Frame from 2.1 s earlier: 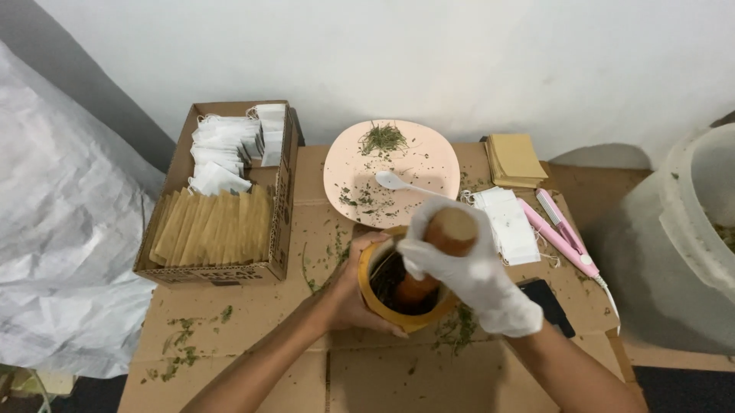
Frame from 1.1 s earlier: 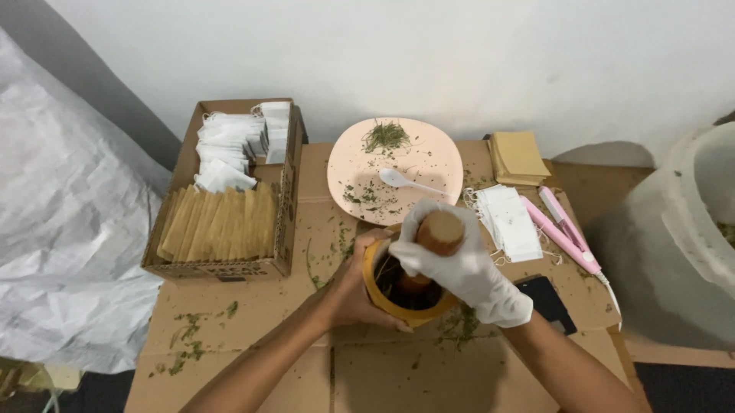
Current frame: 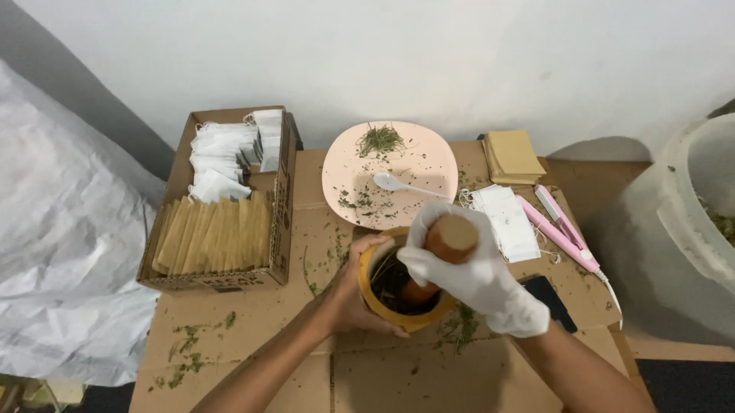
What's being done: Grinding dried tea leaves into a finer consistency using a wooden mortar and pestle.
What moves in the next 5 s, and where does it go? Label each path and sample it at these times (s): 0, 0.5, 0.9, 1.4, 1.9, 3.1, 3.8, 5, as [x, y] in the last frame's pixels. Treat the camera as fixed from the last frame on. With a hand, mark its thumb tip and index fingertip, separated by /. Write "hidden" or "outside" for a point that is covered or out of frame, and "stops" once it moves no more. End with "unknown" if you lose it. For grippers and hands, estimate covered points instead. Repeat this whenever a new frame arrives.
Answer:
right hand: [393, 260]/[406, 255] [384, 257]/[394, 257] [386, 263]/[401, 258] [401, 256]/[392, 256] [384, 259]/[396, 248] [396, 276]/[405, 266] [403, 224]/[420, 230] [399, 252]/[409, 262]

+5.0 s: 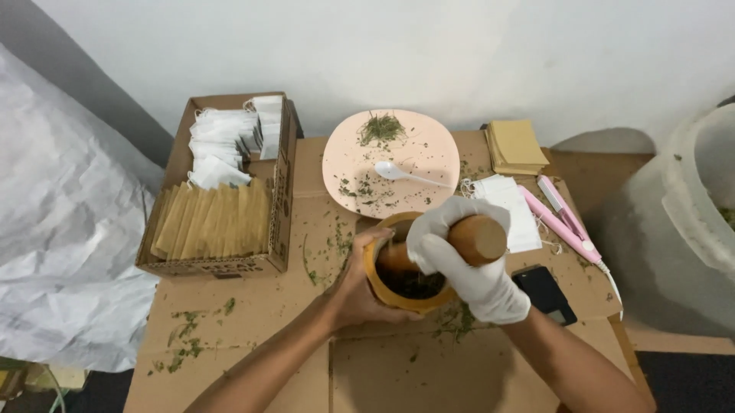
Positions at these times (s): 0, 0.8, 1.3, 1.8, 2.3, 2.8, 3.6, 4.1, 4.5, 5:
wooden pestle: [442, 248] [435, 253] [440, 248] [440, 248] [434, 239] [445, 259] [448, 247] [445, 250] [434, 258] [455, 264]
right hand: [403, 236]/[413, 247] [395, 249]/[408, 259] [392, 247]/[406, 244] [400, 231]/[413, 243] [401, 235]/[409, 244] [407, 248]/[424, 257] [418, 237]/[430, 248] [406, 236]/[413, 244] [395, 251]/[404, 252] [407, 265]/[417, 258]

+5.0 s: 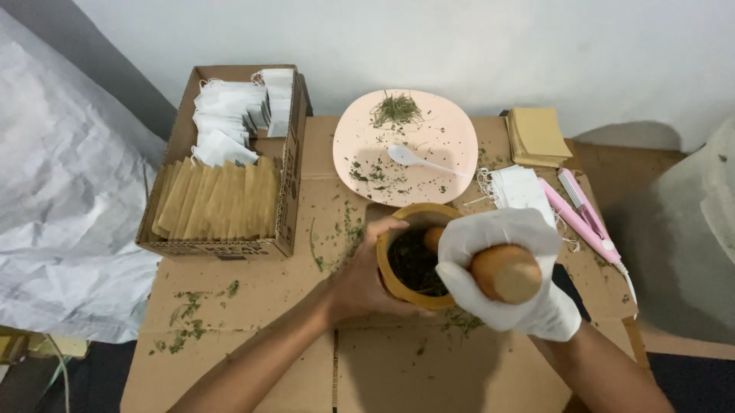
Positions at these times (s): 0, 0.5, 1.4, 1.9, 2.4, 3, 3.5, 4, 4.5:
wooden pestle: [480, 262] [477, 243] [459, 230] [463, 243] [475, 229] [483, 232] [487, 236] [485, 246] [472, 253]
left hand: [440, 317]/[418, 225] [426, 314]/[409, 223] [429, 319]/[410, 217] [427, 312]/[411, 216] [431, 307]/[411, 212] [428, 299]/[409, 203] [424, 314]/[406, 222] [422, 314]/[410, 224] [417, 316]/[408, 225]
right hand: [427, 259]/[439, 252] [434, 229]/[449, 240] [419, 225]/[436, 229] [419, 236]/[429, 245] [426, 228]/[441, 231] [457, 223]/[468, 231] [462, 224]/[470, 234] [450, 240]/[463, 254] [433, 240]/[439, 249]

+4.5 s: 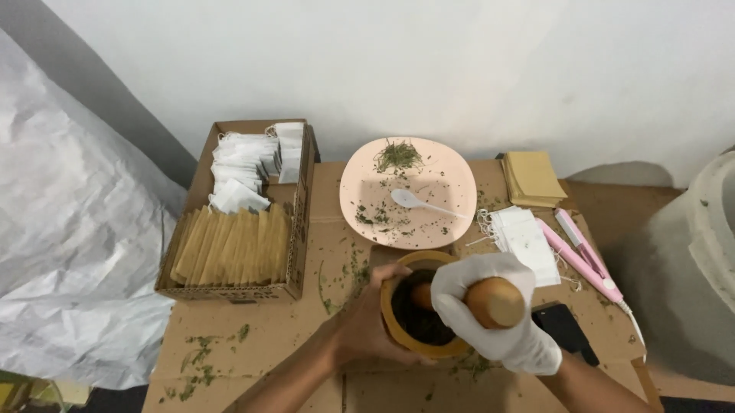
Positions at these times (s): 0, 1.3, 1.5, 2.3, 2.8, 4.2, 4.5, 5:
wooden pestle: [469, 301] [462, 290] [462, 302] [493, 297] [480, 283] [462, 284] [473, 293] [457, 296]
right hand: [432, 288]/[438, 297] [425, 280]/[442, 287] [428, 285]/[444, 288] [422, 292]/[436, 290] [468, 261]/[481, 278] [421, 283]/[435, 285] [414, 292]/[427, 281] [416, 297]/[432, 293]

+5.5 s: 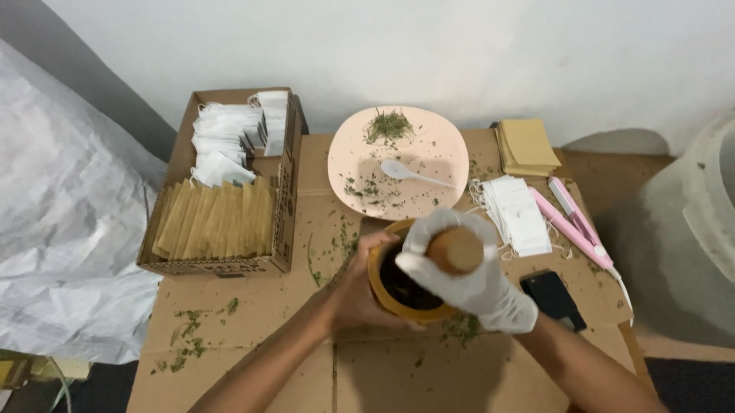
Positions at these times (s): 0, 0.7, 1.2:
wooden pestle: [444, 255] [447, 258] [460, 262]
right hand: [388, 263]/[404, 253] [399, 261]/[407, 251] [407, 266]/[413, 255]

